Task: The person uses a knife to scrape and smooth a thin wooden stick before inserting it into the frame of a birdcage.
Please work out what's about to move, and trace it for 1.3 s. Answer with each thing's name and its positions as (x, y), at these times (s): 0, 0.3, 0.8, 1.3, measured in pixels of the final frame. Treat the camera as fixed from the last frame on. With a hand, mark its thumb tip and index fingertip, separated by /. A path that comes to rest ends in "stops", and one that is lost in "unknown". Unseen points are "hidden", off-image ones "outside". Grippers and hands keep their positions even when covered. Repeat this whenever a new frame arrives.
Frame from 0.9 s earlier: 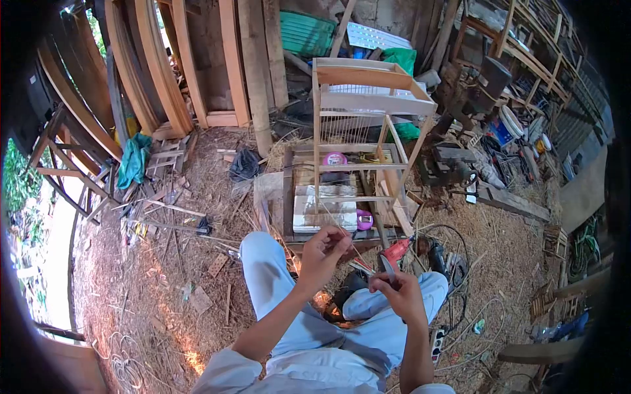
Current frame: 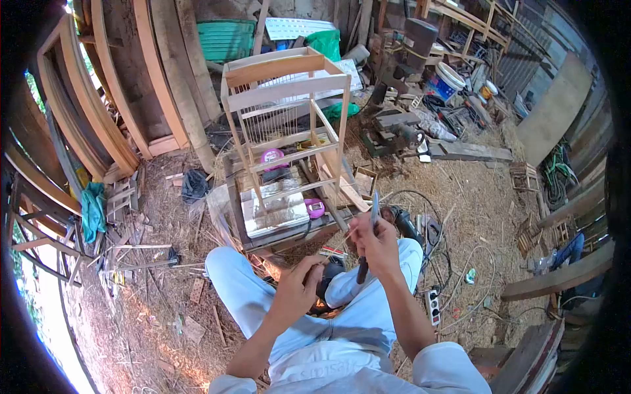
knife with dark handle: (370, 237) (347, 266) (338, 273) (347, 275)
thin wooden stick: (343, 241) (352, 246) (348, 243) (362, 244)
left hand: (321, 266)/(324, 260) (328, 269)/(330, 270) (322, 279)/(323, 275) (329, 282)/(335, 283)
right hand: (353, 220)/(348, 226) (344, 254)/(326, 249) (334, 260)/(325, 269) (341, 265)/(330, 270)

